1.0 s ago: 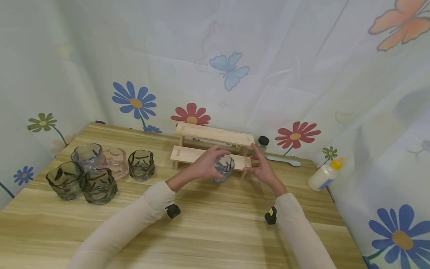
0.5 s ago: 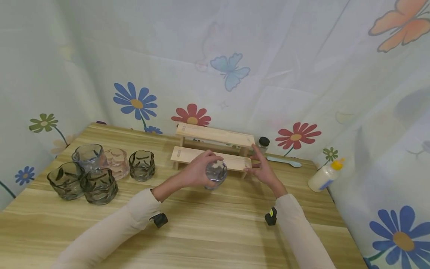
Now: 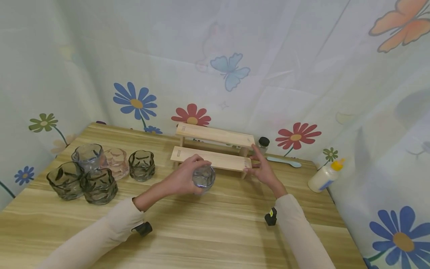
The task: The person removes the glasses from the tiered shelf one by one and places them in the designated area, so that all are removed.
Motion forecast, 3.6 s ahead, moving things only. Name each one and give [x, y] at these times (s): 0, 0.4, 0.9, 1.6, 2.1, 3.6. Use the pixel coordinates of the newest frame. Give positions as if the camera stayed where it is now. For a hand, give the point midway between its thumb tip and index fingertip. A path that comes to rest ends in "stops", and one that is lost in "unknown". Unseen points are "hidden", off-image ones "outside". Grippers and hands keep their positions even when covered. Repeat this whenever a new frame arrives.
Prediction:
blue-tinted faceted glass: [204, 179] [195, 182] [178, 184] [159, 187] [149, 188] [139, 192]
left hand: [204, 177] [196, 180] [180, 182] [162, 184] [153, 183] [149, 183]

